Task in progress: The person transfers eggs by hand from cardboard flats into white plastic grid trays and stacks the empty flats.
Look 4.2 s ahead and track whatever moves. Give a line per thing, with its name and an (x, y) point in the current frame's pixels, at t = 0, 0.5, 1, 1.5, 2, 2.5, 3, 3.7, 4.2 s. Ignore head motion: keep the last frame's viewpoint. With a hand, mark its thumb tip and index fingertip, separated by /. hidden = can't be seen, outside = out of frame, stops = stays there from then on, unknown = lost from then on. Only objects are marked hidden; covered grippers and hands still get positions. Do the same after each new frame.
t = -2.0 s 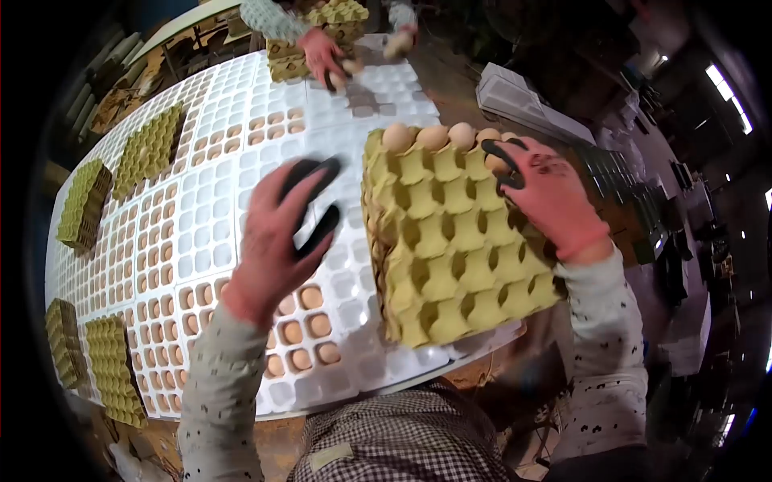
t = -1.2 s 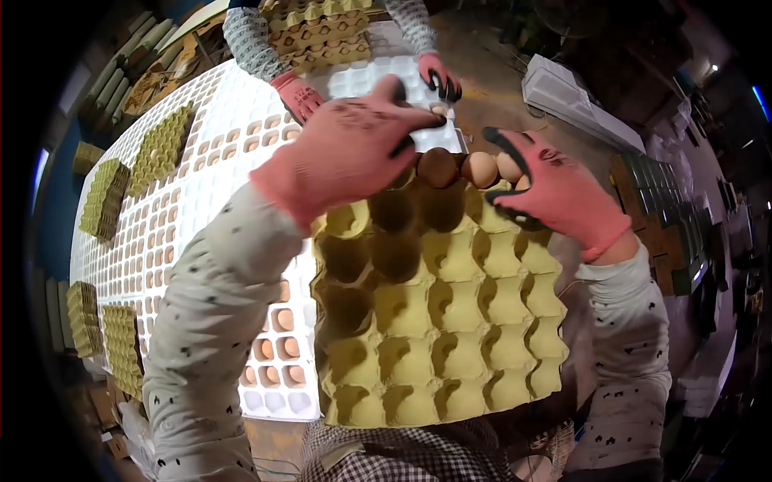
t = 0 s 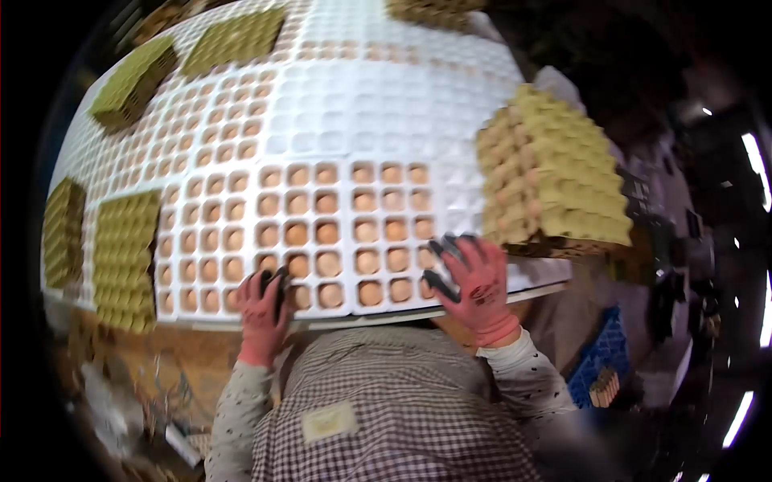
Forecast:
yellow-green cardboard egg flat: (564, 169) (490, 106) (116, 255) (123, 255) stops
handful of brown eggs: hidden hidden hidden (571, 212) (586, 184) (591, 208) (464, 179) (304, 144) (301, 145)
handful of brown eggs: hidden hidden hidden (622, 221) (641, 242) (614, 221) (585, 179) (395, 141) (398, 137)
handful of brown eggs: hidden hidden hidden (556, 187) (556, 187) (556, 187) (556, 187) (542, 172) (531, 161)
handful of brown eggs: hidden hidden hidden (601, 202) (601, 202) (601, 202) hidden hidden (578, 189)
left hand: (281, 304)/(277, 275) (265, 243)/(265, 207) (121, 316)/(110, 323) (188, 223)/(170, 201) (588, 199)/(575, 171) (597, 226)/(601, 213) (458, 161)/(454, 163) (291, 140)/(286, 122) (543, 194)/(553, 168)
right hand: (434, 287)/(441, 250) (524, 267)/(531, 224) (453, 281)/(447, 224) (595, 247)/(606, 219) (630, 245)/(635, 220) (612, 245)/(615, 213) (587, 200)/(584, 166) (410, 150)/(411, 127) (572, 206)/(581, 166)

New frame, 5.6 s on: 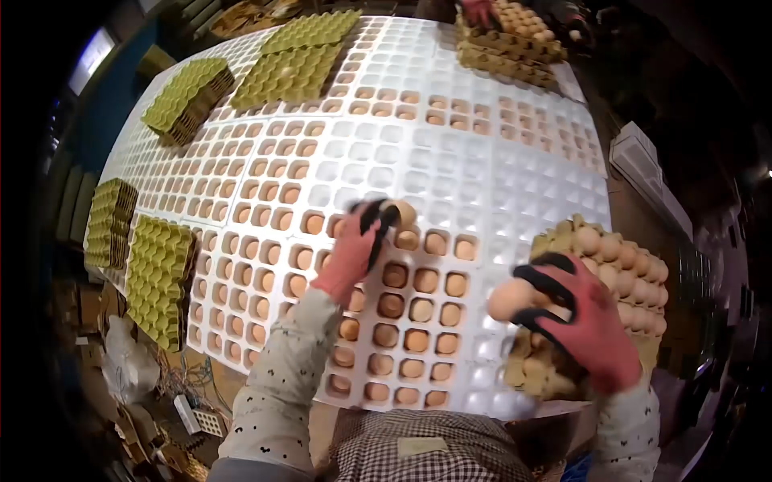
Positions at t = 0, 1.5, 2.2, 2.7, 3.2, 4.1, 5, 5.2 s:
handful of brown eggs: (521, 301) hidden (439, 216) stops
handful of brown eggs: hidden (601, 307) (626, 309) (369, 174) (353, 179) hidden hidden hidden
handful of brown eggs: (648, 322) (648, 322) (667, 329) (441, 193) stops
handful of brown eggs: (608, 279) (608, 279) hidden hidden hidden (614, 278) (569, 248) (419, 169)
handful of brown eggs: (651, 295) (651, 295) (651, 295) (651, 295) (651, 295) (651, 295) (663, 291) (537, 219)
left hand: (379, 221)/(374, 204) (601, 336)/(632, 301) (656, 288)/(644, 304) (371, 180)/(368, 160) (342, 164)/(342, 145) (623, 301)/(640, 263) (591, 215)/(596, 241) (408, 166)/(406, 155)
right hand: (530, 322)/(529, 273) (659, 346)/(673, 316) (668, 336)/(673, 311) (443, 205)/(448, 181) (453, 201)/(459, 174) (667, 320)/(679, 294) (668, 290)/(664, 268) (547, 232)/(543, 194)

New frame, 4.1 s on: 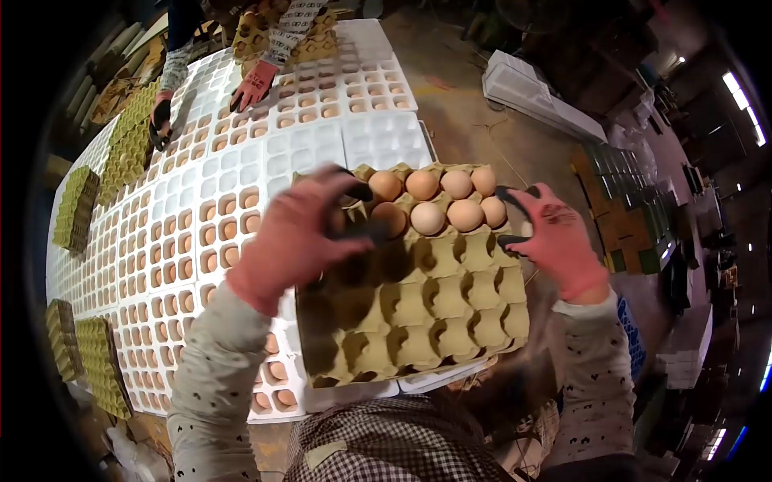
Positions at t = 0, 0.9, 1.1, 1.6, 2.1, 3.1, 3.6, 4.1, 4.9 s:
tan cardboard egg flat: (413, 271) (413, 271) (413, 271) (413, 271) (413, 271) (413, 271) (413, 271) (413, 271) (395, 256)
handful of brown eggs: (362, 219) (230, 218) (197, 199) (172, 205) hidden hidden hidden hidden hidden
handful of brown eggs: (464, 214) (409, 207) (213, 210) (228, 181) stops
handful of brown eggs: (380, 186) (380, 186) (380, 186) (380, 186) (380, 186) (417, 174) (227, 191) (169, 176) hidden
handful of brown eggs: (456, 183) (456, 183) (456, 183) (456, 183) (456, 183) (467, 180) (281, 161) (219, 163) hidden
left hand: (360, 246)/(361, 187) (215, 185)/(267, 198) (188, 202)/(190, 192) (165, 202)/(160, 187) (196, 177)/(185, 149) (414, 194)/(418, 171) (202, 178)/(219, 176) (169, 177)/(165, 166) (280, 350)/(271, 284)
right hand: (512, 237)/(513, 195) (401, 203)/(404, 175) (211, 220)/(206, 186) (228, 184)/(225, 162) (372, 196)/(366, 140) (469, 202)/(466, 168) (280, 165)/(275, 138) (219, 168)/(223, 147) (542, 328)/(549, 308)

